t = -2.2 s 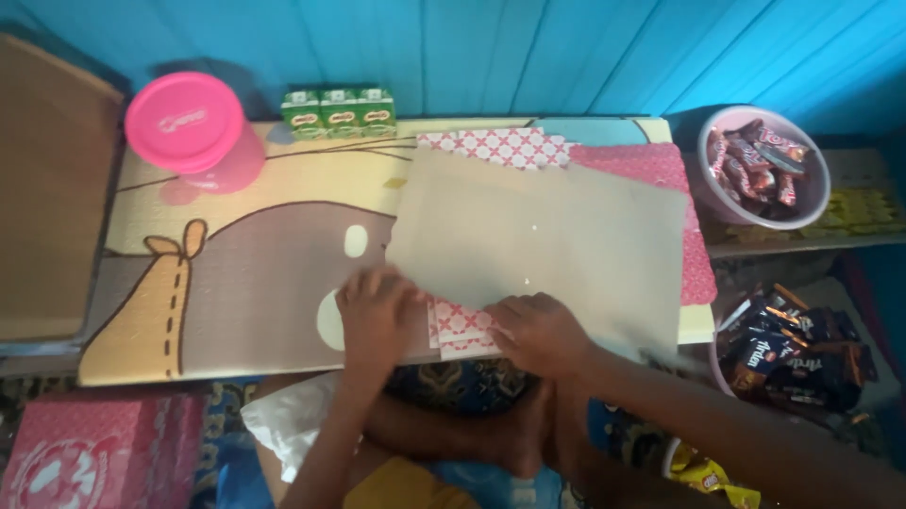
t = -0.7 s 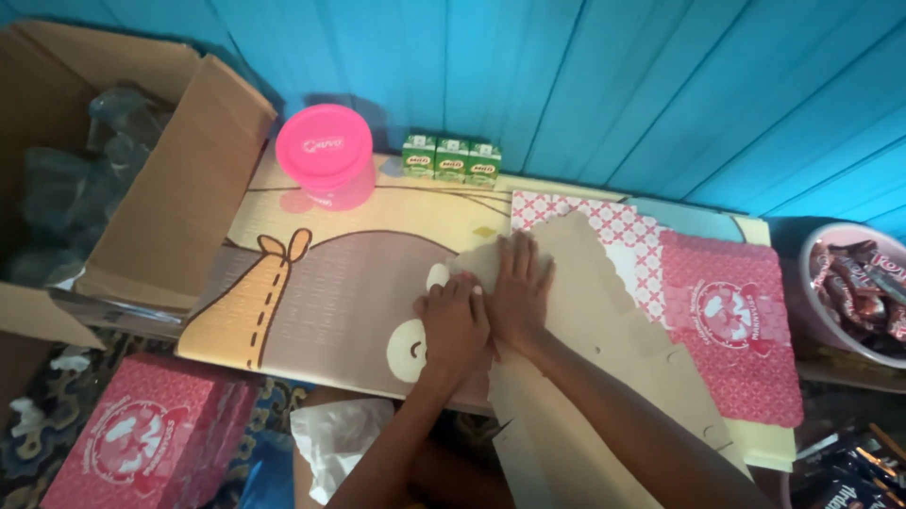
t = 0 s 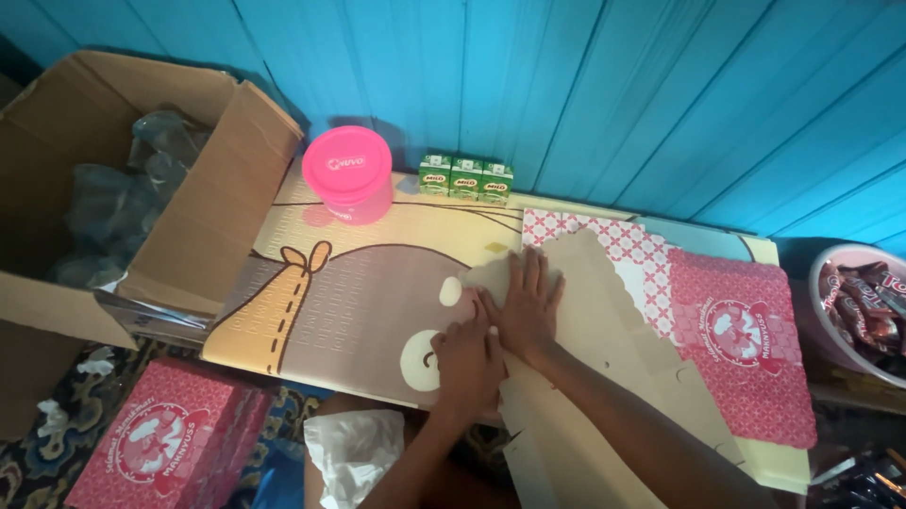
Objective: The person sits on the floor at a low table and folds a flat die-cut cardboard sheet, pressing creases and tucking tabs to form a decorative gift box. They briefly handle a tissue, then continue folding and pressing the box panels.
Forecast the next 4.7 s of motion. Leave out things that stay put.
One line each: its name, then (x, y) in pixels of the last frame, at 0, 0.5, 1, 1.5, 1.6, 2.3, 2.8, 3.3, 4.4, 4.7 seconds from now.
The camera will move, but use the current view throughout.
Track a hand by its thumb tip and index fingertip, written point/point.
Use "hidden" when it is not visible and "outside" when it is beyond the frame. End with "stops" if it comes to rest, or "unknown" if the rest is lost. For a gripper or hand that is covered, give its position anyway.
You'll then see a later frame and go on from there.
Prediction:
left hand: (495, 328)/(493, 338) (487, 334)/(487, 336) (493, 330)/(491, 338) (498, 338)/(493, 348) (488, 346)/(489, 349) (493, 345)/(489, 351) (495, 354)/(497, 363) (509, 348)/(505, 356) (514, 350)/(498, 305) (509, 356)/(490, 305)
right hand: (481, 291)/(513, 257) (487, 303)/(514, 261) (488, 309)/(511, 273) (490, 310)/(512, 272) (490, 309)/(512, 270) (502, 334)/(511, 291) (505, 334)/(512, 291) (511, 350)/(508, 297) (502, 350)/(484, 296) (498, 345)/(484, 291)

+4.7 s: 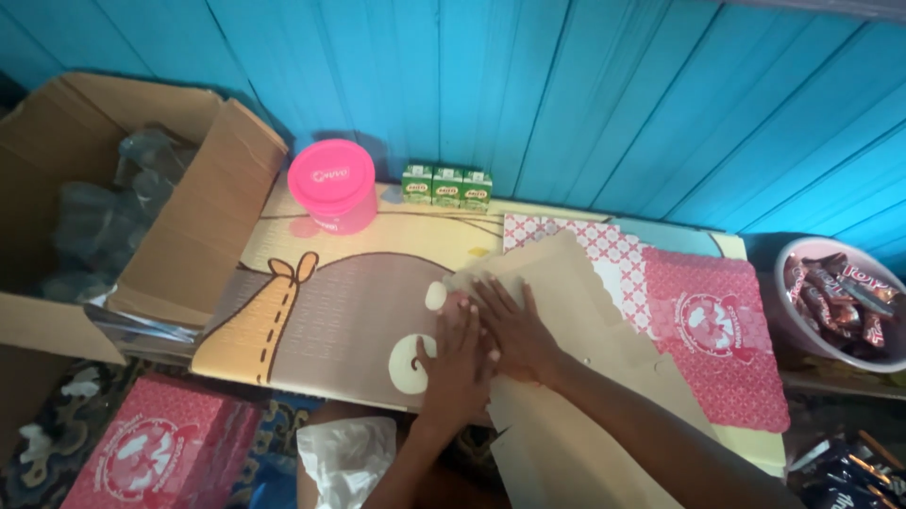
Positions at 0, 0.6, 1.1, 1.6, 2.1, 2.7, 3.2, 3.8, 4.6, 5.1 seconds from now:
flat die-cut cardboard box sheet: (587, 372) (587, 374) (585, 376) (587, 374) (586, 377) (586, 369) (584, 371) (588, 376) (578, 371) (568, 370)
left hand: (495, 360)/(475, 311) (488, 369)/(471, 322) (493, 361)/(480, 324) (488, 363)/(474, 323) (495, 361)/(476, 324) (497, 362)/(483, 348) (495, 355)/(485, 349) (456, 298)/(453, 312) (453, 323)/(438, 308) (473, 426)/(473, 415)
right hand: (484, 350)/(469, 298) (486, 343)/(468, 300) (490, 358)/(469, 305) (493, 355)/(477, 318) (500, 358)/(478, 320) (493, 364)/(479, 329) (493, 364)/(479, 329) (492, 372)/(473, 336) (490, 367)/(471, 330) (481, 346)/(472, 308)

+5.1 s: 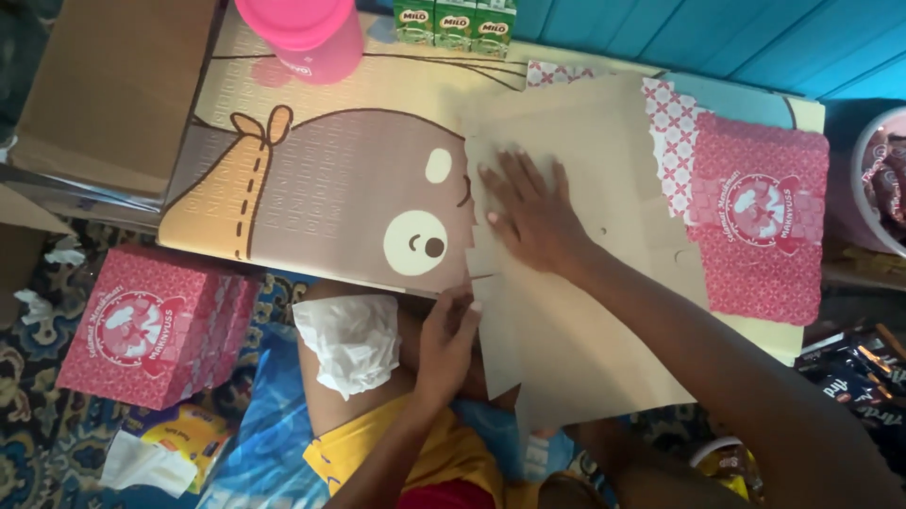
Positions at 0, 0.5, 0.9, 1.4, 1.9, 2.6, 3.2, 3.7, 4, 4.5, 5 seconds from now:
flat die-cut cardboard box sheet: (592, 247) (587, 247) (587, 249) (603, 247) (605, 243) (605, 248) (604, 247) (604, 247) (605, 246) (604, 247) (616, 233)
left hand: (479, 303)/(479, 291) (485, 368)/(487, 340) (486, 372)/(488, 344) (467, 235)/(455, 208) (498, 206)/(488, 151) (507, 207)/(499, 151) (493, 206)/(492, 153) (482, 190)/(489, 147) (481, 160)/(463, 112) (460, 174)/(486, 138) (476, 212)/(485, 204)
right hand: (491, 216)/(483, 171) (494, 218)/(487, 171) (494, 221)/(488, 173) (499, 209)/(494, 161) (504, 190)/(495, 142) (506, 201)/(497, 151) (507, 197)/(498, 150) (506, 197)/(496, 152) (505, 193)/(495, 149) (506, 195)/(496, 149) (520, 225)/(492, 187)

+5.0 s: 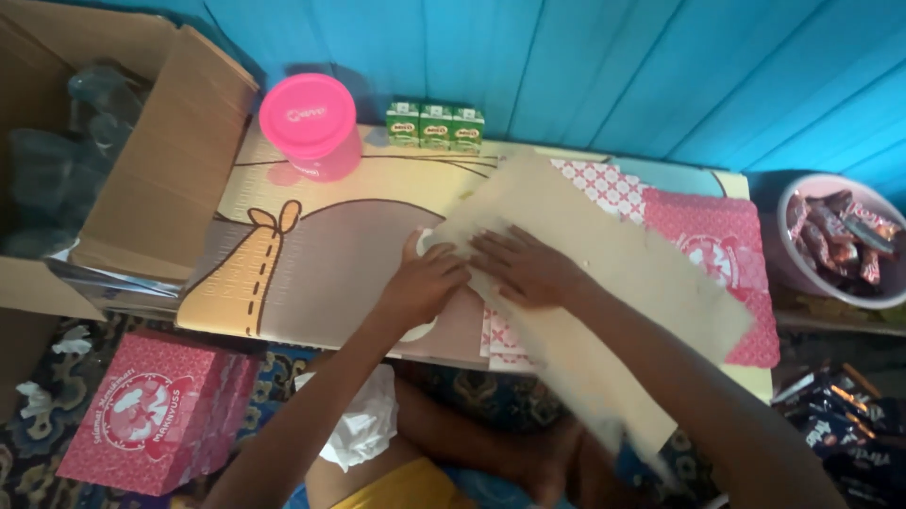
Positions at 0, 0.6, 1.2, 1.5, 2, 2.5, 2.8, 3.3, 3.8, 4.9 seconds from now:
flat die-cut cardboard box sheet: (583, 291) (582, 265) (589, 263) (609, 255) (628, 256) stops
left hand: (459, 280)/(467, 273) (485, 332)/(493, 324) (499, 332)/(504, 327) (538, 345)/(532, 339) (590, 335)/(583, 325) (595, 323)/(585, 323) (595, 322)/(584, 323) (586, 321)/(578, 322) (585, 329)/(576, 323) (580, 328)/(566, 328)
right hand: (500, 290)/(472, 258) (530, 347)/(536, 323) (553, 329)/(555, 331) (593, 330)/(598, 329) (614, 328)/(613, 312) (614, 362)/(597, 385) (609, 339)/(593, 371) (602, 333)/(593, 376) (597, 339)/(588, 371) (584, 346)/(580, 362)

